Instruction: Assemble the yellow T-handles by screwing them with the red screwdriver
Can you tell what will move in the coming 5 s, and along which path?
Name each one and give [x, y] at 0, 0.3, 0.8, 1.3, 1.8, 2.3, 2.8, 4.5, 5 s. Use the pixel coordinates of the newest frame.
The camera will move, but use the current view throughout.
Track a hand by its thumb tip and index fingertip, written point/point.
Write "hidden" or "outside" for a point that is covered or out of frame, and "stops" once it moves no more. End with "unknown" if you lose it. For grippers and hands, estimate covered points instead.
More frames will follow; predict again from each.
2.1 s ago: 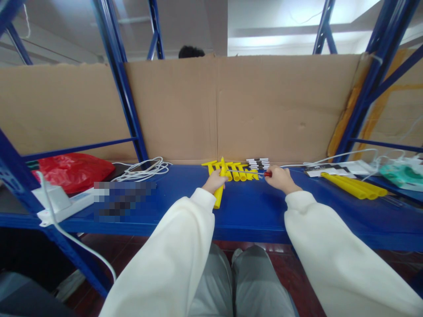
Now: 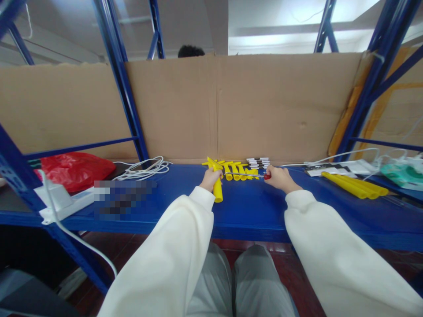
red-handled screwdriver: [258, 176] [257, 176] [257, 176] [257, 177] [256, 177] [259, 182] stops
right hand: [267, 177]/[267, 177] [266, 178]/[266, 177] [266, 179]/[266, 177] [265, 180]/[265, 178] [264, 180]/[265, 178] [271, 185]/[269, 182] [269, 185]/[262, 184] [268, 169]/[265, 172] [272, 172]/[271, 175]

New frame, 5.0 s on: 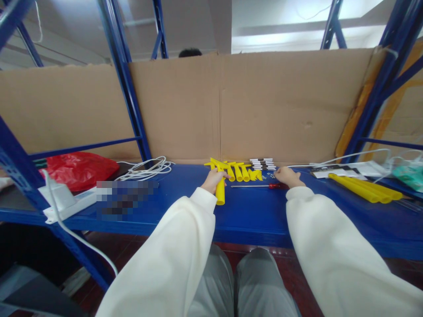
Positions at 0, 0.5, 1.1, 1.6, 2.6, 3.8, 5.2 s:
yellow T-handle: [220, 184] [238, 182] [257, 179] [232, 172] [219, 183] [220, 186] [219, 188]
red-handled screwdriver: [262, 186] [262, 186] [262, 186] [262, 186] [261, 186] hidden [257, 170]
right hand: [276, 174]/[274, 177] [279, 171]/[276, 172] [279, 172]/[274, 172] [273, 179]/[269, 180] [266, 180]/[264, 182] unknown

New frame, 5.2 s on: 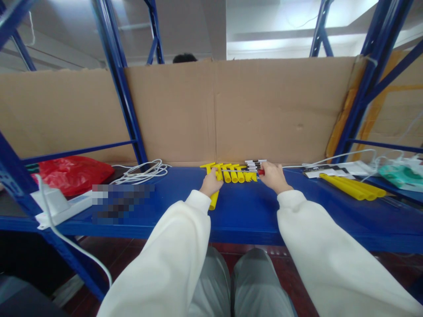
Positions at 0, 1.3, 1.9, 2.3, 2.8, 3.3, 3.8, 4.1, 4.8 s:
right hand: [263, 173]/[259, 171] [259, 178]/[260, 177] [260, 181]/[259, 180] [260, 183]/[258, 181] [261, 178]/[259, 176] [261, 179]/[260, 176] [262, 182]/[260, 180] stops

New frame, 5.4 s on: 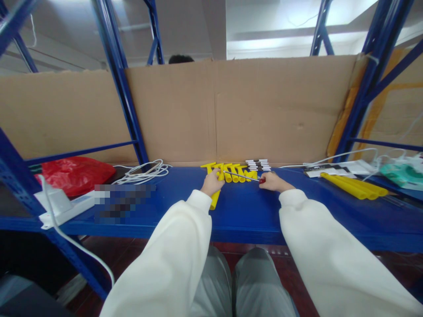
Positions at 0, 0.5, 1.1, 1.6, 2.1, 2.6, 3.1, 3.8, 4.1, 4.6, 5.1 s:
right hand: [261, 186]/[259, 186] [260, 185]/[260, 186] [260, 184]/[260, 185] [262, 180]/[261, 179] [262, 179]/[260, 178] [262, 177]/[262, 179] [261, 175]/[261, 175] [261, 176]/[260, 177] [262, 176]/[262, 177] [263, 179]/[262, 181] [262, 179]/[263, 180]

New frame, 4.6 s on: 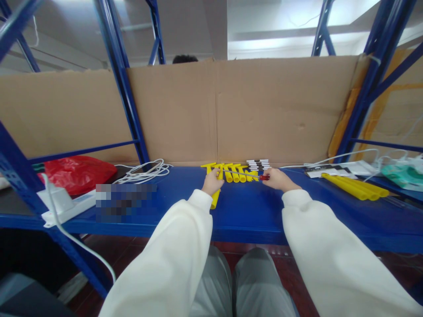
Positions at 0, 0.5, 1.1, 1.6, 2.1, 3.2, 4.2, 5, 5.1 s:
yellow T-handle: [217, 189] [217, 189] [217, 189] [217, 189] [218, 187] [229, 187] stops
red-handled screwdriver: [255, 177] [256, 177] [256, 177] [256, 177] [254, 182] [256, 188] stops
left hand: [222, 182]/[222, 170] [222, 182]/[222, 171] [222, 182]/[223, 171] [222, 182]/[224, 171] [222, 179]/[220, 168] [237, 181]/[242, 169] [239, 183]/[242, 170] [235, 181]/[237, 168] [235, 181]/[237, 168]
right hand: [263, 179]/[263, 181] [262, 179]/[263, 179] [264, 180]/[263, 179] [265, 181]/[264, 180] [264, 185]/[260, 183] [243, 171]/[241, 174] [244, 172]/[242, 176] [272, 177]/[270, 181] [272, 177]/[270, 180]

